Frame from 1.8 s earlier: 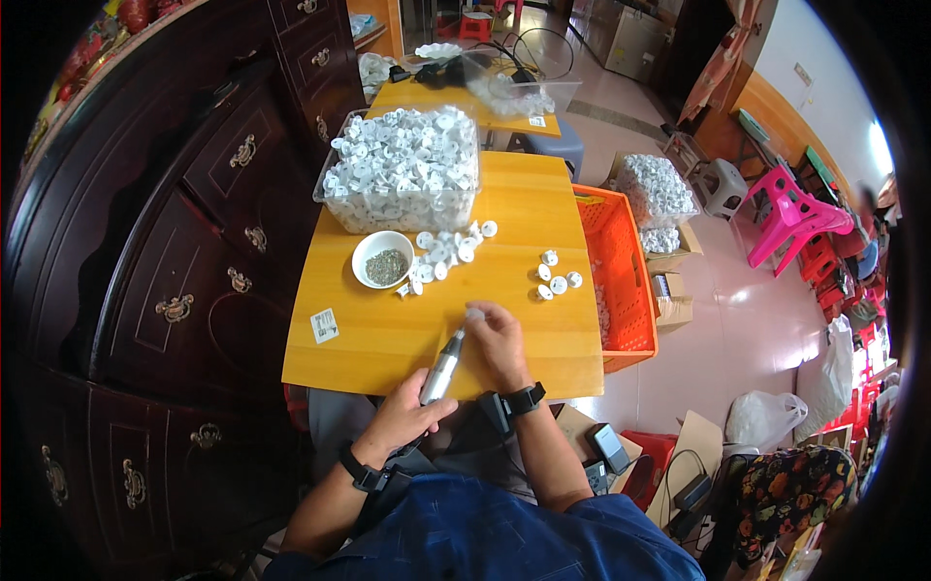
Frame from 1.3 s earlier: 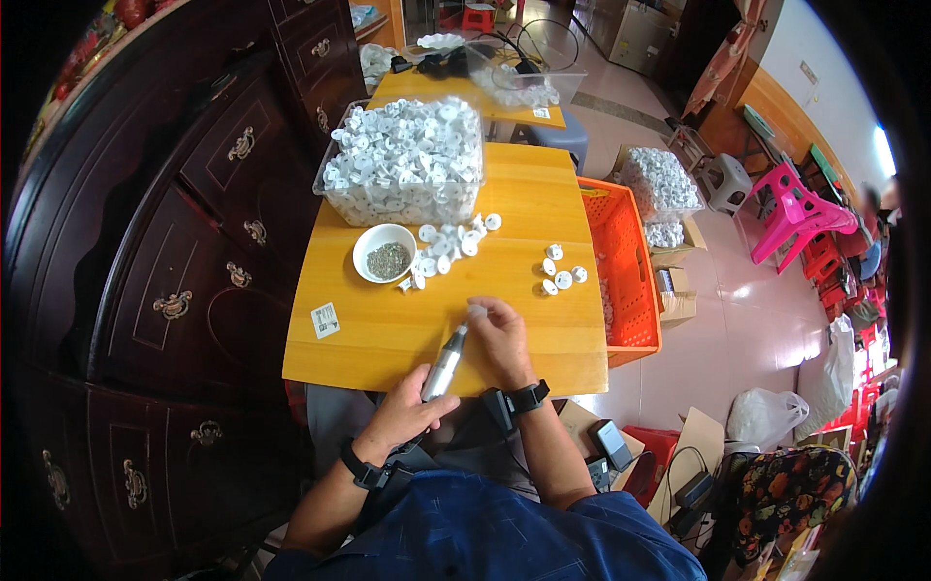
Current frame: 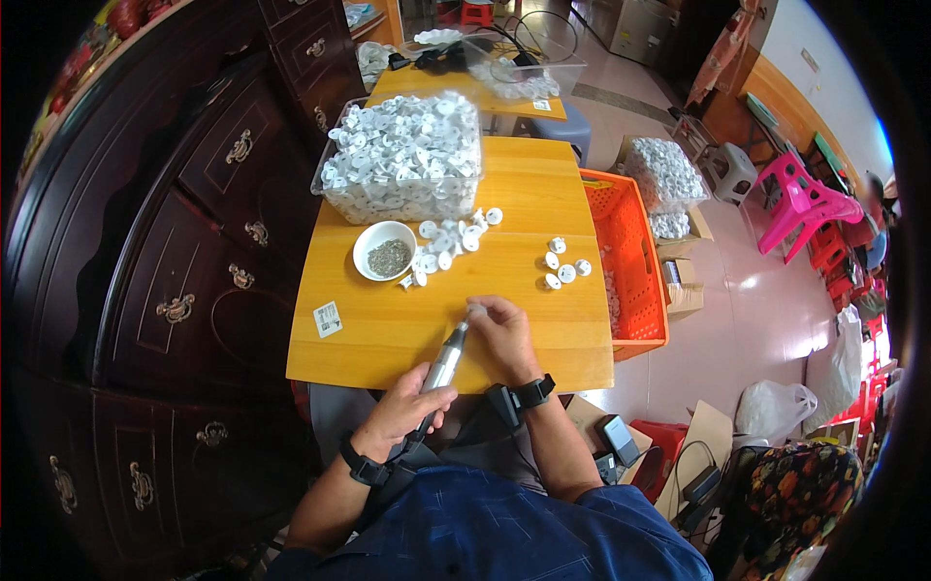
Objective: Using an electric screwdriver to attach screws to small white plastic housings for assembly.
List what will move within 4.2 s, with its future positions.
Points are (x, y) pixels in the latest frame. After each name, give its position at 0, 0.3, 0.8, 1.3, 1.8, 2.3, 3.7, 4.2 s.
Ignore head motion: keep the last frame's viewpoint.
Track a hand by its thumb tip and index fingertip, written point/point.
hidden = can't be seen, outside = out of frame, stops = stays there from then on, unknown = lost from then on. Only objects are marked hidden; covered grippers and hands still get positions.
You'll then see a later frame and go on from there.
silver and black electric screwdriver: (444, 365) (446, 369) (425, 390) (402, 395) (395, 406) (382, 414) (383, 404) (397, 385)
small white plastic housing: (477, 311) (481, 313) (568, 289) stops
handful of white plastic housings: (483, 221) (483, 221) (483, 221) (477, 229) (448, 292) hidden hidden hidden
left hand: (454, 392)/(453, 381) (454, 397)/(452, 390) (433, 420)/(433, 407) (411, 424)/(409, 413) (407, 435)/(406, 418) (395, 441)/(394, 424) (395, 433)/(394, 402) (401, 418)/(404, 389)
right hand: (471, 312)/(468, 302) (480, 312)/(477, 304) (561, 287)/(564, 267) (476, 221)/(479, 209) (448, 270)/(454, 257) (405, 249)/(405, 246) (401, 295)/(399, 308) (422, 299)/(420, 317)

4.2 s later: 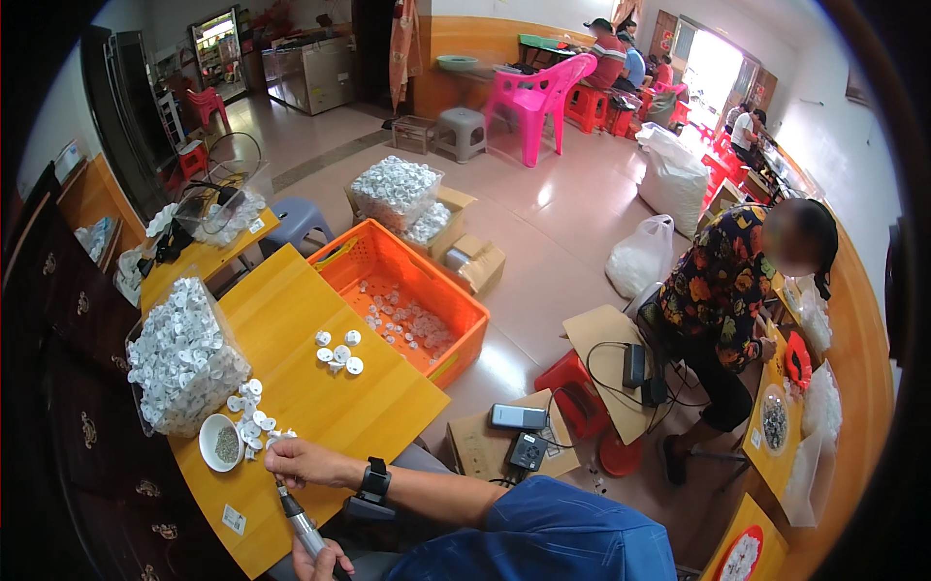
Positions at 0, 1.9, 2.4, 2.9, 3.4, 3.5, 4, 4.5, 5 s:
silver and black electric screwdriver: (305, 530) (325, 538) (330, 531) (322, 534) (320, 518) stops
left hand: (328, 551)/(315, 529) (352, 549)/(337, 539) (355, 542)/(339, 528) (347, 548)/(329, 528) (343, 536)/(333, 524) (343, 535)/(334, 524) (340, 533)/(335, 528) stops
right hand: (264, 460)/(275, 473) (312, 429)/(305, 423) (315, 432)/(309, 423) (305, 441)/(301, 432) stops

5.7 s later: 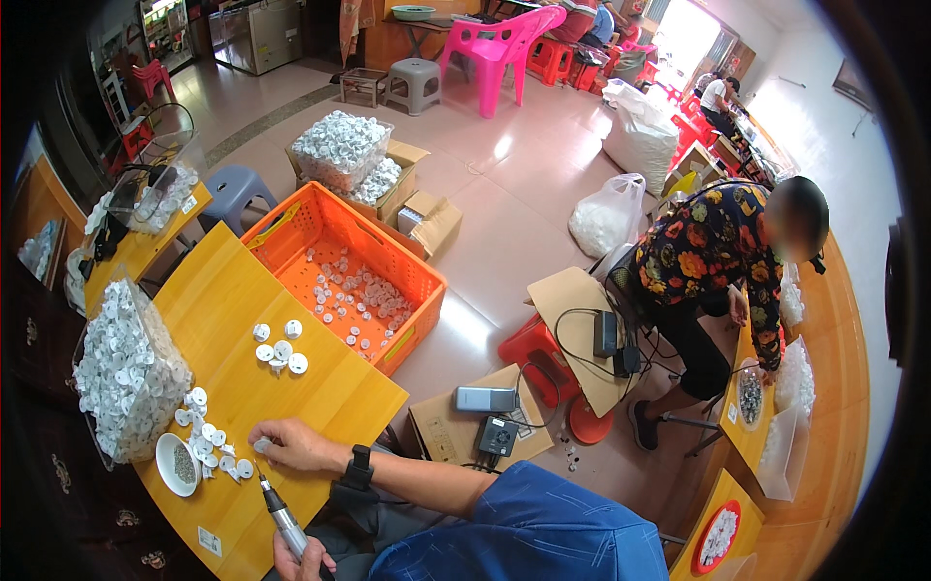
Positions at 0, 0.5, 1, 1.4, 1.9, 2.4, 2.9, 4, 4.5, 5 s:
silver and black electric screwdriver: (288, 529) (288, 531) (286, 534) (293, 527) (295, 519) (297, 516) (296, 512) (291, 532) (305, 552) (302, 565)
small white plastic housing: (263, 444) (262, 442) (263, 439) (269, 435) (265, 442) (266, 444) (270, 442) (260, 430) (298, 395) (298, 380)
left hand: (314, 544)/(307, 537) (313, 547)/(307, 542) (311, 551)/(305, 543) (320, 539)/(302, 522) (319, 528)/(307, 515) (322, 525)/(309, 512) (320, 525)/(304, 504) (308, 551)/(303, 522) (328, 566)/(315, 545) (326, 577)/(313, 558)
right hand: (257, 445)/(255, 445) (258, 446)/(258, 445) (259, 440)/(258, 438) (267, 436)/(262, 432) (267, 443)/(261, 438) (269, 446)/(263, 441) (274, 448)/(266, 446) (263, 430)/(259, 422) (304, 399)/(297, 396) (208, 446)/(203, 442)

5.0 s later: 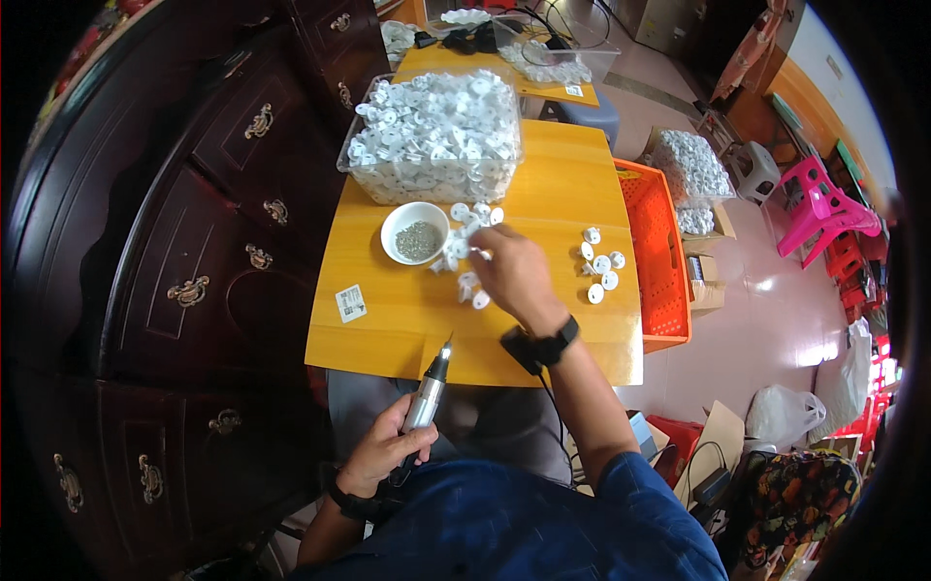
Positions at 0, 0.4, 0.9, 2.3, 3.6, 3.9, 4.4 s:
silver and black electric screwdriver: (425, 402) (397, 408) (397, 405) (401, 397) (421, 366) (426, 367) (435, 378)
left hand: (435, 431)/(437, 407) (409, 436)/(407, 418) (410, 435)/(411, 412) (405, 425)/(411, 394) (419, 397)/(425, 381) (424, 397)/(428, 384) (442, 405)/(440, 382)
right hand: (476, 254)/(475, 247) (415, 240)/(416, 240) (409, 240)/(412, 239) (395, 235)/(394, 229) (440, 293)/(439, 292) (443, 286)/(442, 283) (460, 301)/(455, 292)

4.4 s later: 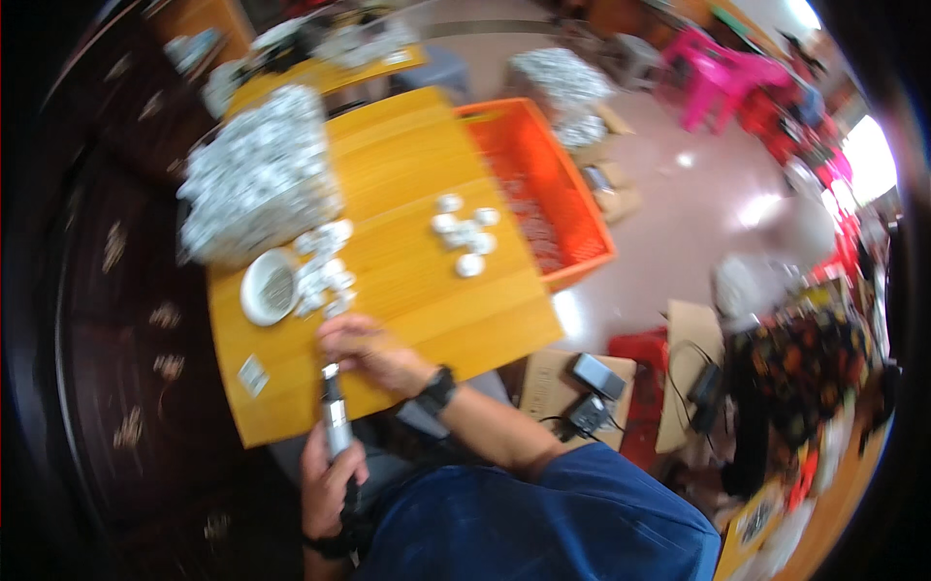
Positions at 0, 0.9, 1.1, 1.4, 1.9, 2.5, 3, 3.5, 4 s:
silver and black electric screwdriver: (336, 426) (338, 437) (347, 431) (357, 418) (360, 408) (361, 408) (360, 408) (337, 418) (302, 453)
left hand: (354, 448)/(345, 426) (363, 456)/(352, 435) (372, 451)/(363, 432) (382, 440)/(375, 420) (385, 430)/(375, 405) (385, 432)/(375, 406) (383, 428)/(377, 415) (359, 436)/(352, 418) (323, 465)/(318, 451)
right hand: (324, 342)/(317, 334) (353, 327)/(351, 316) (357, 319)/(357, 313) (364, 328)/(357, 316) (362, 327)/(356, 318) (362, 329)/(356, 320) (362, 332)/(354, 322) (367, 320)/(360, 305) (365, 329)/(358, 315)

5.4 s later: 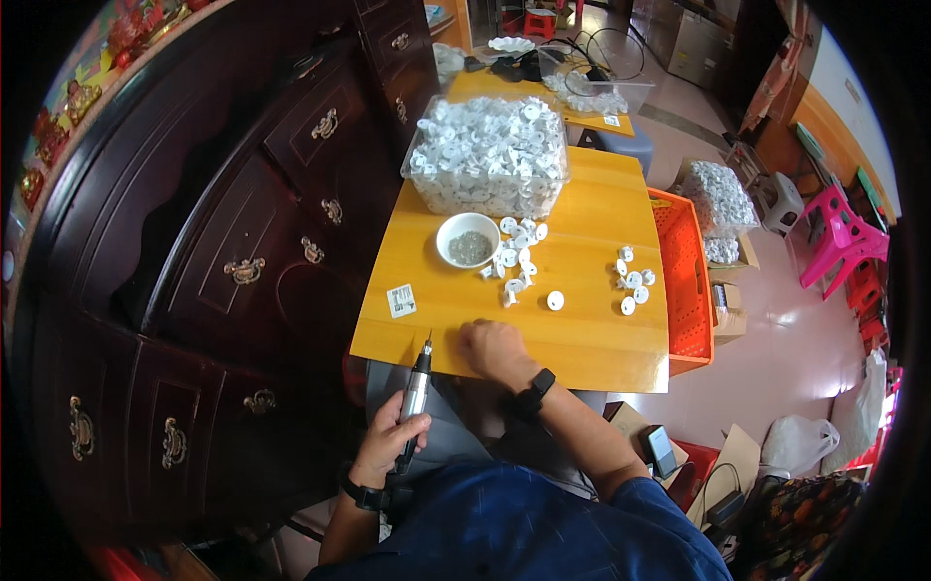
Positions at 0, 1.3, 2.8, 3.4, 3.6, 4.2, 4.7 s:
silver and black electric screwdriver: (415, 394) (406, 397) (448, 416) (452, 412) (455, 402) (465, 392) (497, 372)
left hand: (429, 417)/(426, 404) (422, 421)/(419, 410) (457, 444)/(458, 422) (456, 441)/(468, 412) (461, 433)/(471, 396) (472, 422)/(476, 395) (508, 401)/(506, 377)
right hand: (464, 346)/(468, 343) (456, 341)/(461, 334) (490, 355)/(485, 344) (491, 348)/(484, 336) (506, 329)/(502, 314) (547, 302)/(549, 291) (539, 306)/(538, 299)

